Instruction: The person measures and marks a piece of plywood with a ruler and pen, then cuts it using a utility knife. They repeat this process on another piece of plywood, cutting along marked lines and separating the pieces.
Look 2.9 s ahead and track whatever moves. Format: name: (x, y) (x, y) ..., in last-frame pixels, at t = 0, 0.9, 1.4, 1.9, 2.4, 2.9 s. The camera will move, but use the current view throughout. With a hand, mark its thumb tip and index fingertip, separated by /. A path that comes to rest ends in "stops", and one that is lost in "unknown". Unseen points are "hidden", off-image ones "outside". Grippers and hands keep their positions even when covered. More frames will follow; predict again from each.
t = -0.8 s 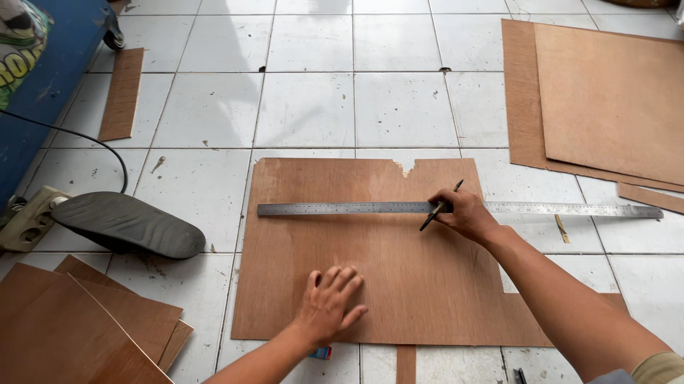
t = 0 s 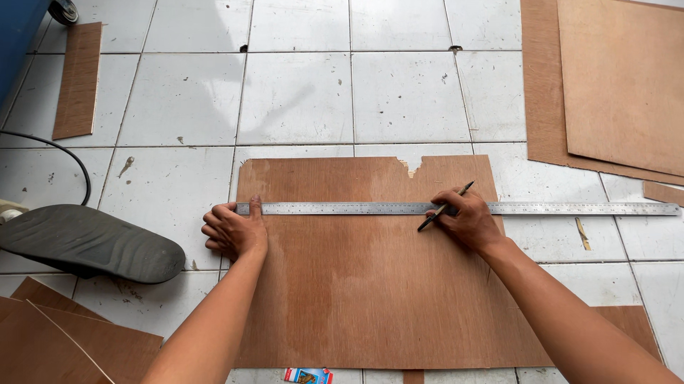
long steel ruler: (457, 209) (460, 208) (460, 207) (449, 206) (474, 200) (450, 209)
black pen: (446, 206) (436, 184) (432, 186) (465, 205) (521, 218) (449, 206)
L-shaped plywood sheet with chipped edge: (369, 259) (369, 259) (369, 259) (369, 259) (366, 250) (375, 200)
left hand: (256, 198)/(232, 209) (256, 198)/(231, 209) (257, 198)/(231, 208) (257, 199)/(229, 206) (364, 326)/(400, 279) (421, 265)/(414, 206)
right hand: (431, 211)/(431, 200) (409, 177)/(411, 194) (406, 180)/(409, 193) (451, 178)/(447, 179) (500, 213)/(508, 210) (439, 207)/(454, 182)

